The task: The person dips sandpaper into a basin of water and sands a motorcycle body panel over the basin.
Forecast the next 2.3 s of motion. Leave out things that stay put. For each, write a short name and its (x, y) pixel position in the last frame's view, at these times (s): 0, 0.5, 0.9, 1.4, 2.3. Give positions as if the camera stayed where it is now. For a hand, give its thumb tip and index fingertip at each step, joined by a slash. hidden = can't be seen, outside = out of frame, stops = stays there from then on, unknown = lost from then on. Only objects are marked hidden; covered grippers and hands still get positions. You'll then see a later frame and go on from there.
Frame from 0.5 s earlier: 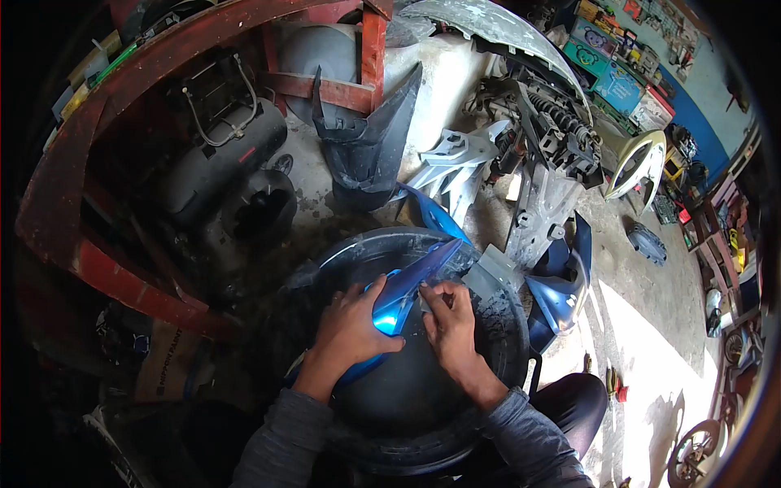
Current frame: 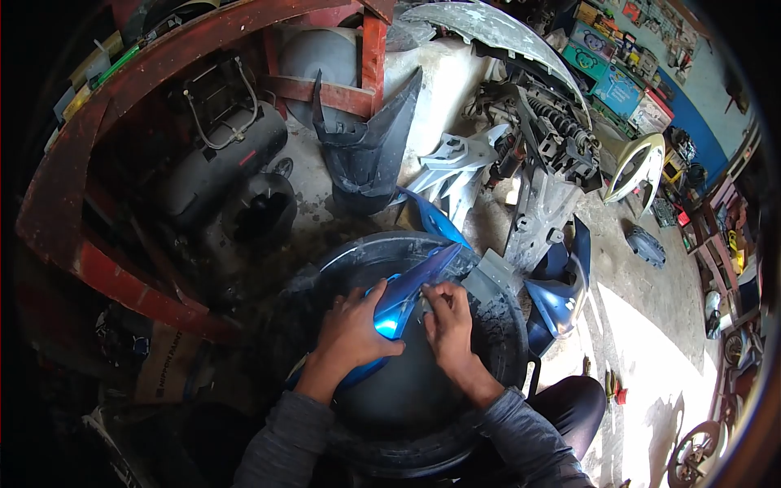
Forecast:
small piece of gray sandpaper: (426, 303) (428, 300) (427, 302) (429, 297) (406, 315)
right hand: (425, 315)/(421, 286) (431, 308)/(424, 284) (431, 308)/(422, 286) (435, 305)/(425, 283) (415, 332)/(403, 300)

